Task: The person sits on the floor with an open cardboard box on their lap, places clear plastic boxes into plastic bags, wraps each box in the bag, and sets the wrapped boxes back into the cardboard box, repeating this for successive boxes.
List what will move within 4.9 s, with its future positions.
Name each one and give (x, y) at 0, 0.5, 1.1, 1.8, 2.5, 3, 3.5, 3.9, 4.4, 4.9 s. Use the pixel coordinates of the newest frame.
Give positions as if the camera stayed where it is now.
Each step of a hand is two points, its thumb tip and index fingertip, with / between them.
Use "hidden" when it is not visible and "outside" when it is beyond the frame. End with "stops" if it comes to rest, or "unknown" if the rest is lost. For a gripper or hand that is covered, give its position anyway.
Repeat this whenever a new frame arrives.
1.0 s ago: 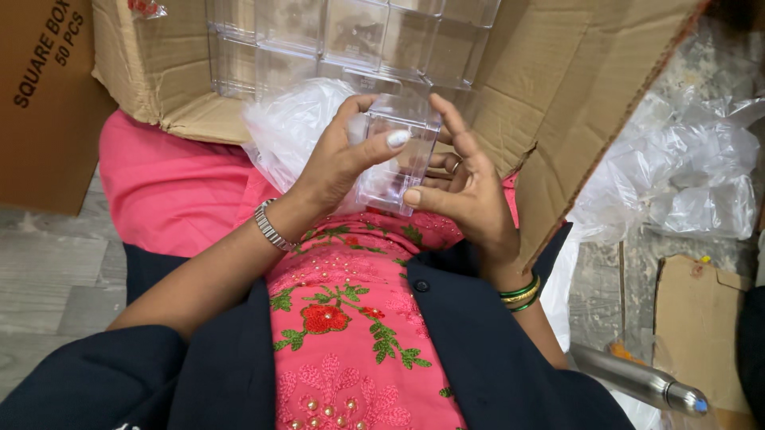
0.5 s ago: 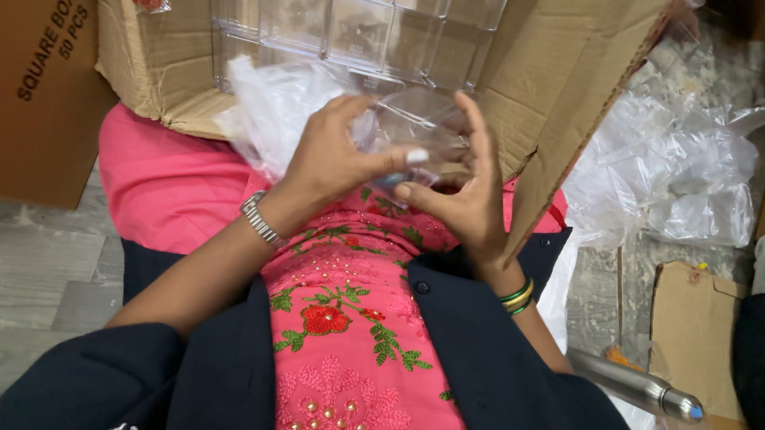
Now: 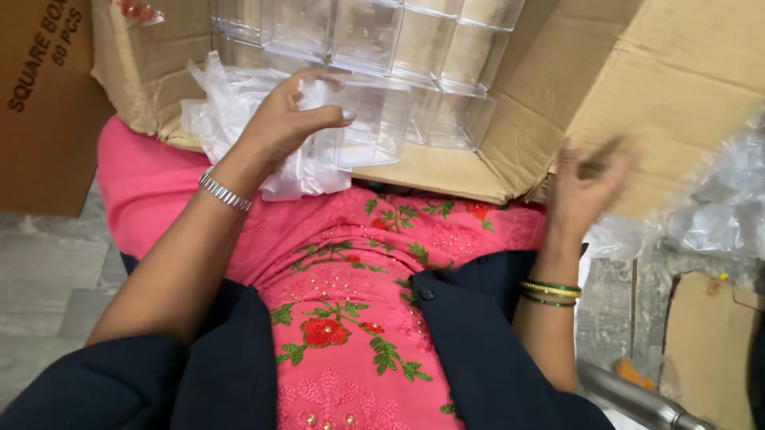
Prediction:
clear square plastic box: (368, 123) (391, 123) (391, 123) (391, 123) (391, 123) (391, 123) (391, 123) (388, 129) (447, 203) (610, 191)
bunch of translucent plastic bags: (263, 131) (291, 127) (344, 209) (353, 217) (341, 202) (337, 222) (343, 219) (336, 184) (330, 215) (373, 212)
single translucent plastic bag: hidden hidden hidden hidden hidden (397, 196) (415, 182) (389, 152) (450, 210) (619, 187)
open cardboard box: (359, 78) (359, 84) (358, 51) stops
left hand: (345, 117)/(340, 86) (325, 97)/(313, 28) (369, 171)/(359, 94) (371, 173)/(352, 148) (349, 149)/(328, 129) (355, 146)/(357, 158) (366, 156)/(368, 171) (361, 83)/(359, 90) (410, 132)/(397, 159) (409, 149)/(401, 106)
right hand: (571, 134)/(641, 125) (522, 142)/(555, 116) (389, 156)/(389, 115) (428, 153)/(424, 149) (437, 156)/(442, 134) (440, 169)/(422, 176) (495, 140)/(472, 145) (427, 113)/(426, 96) (442, 205)/(418, 173) (626, 209)/(619, 194)

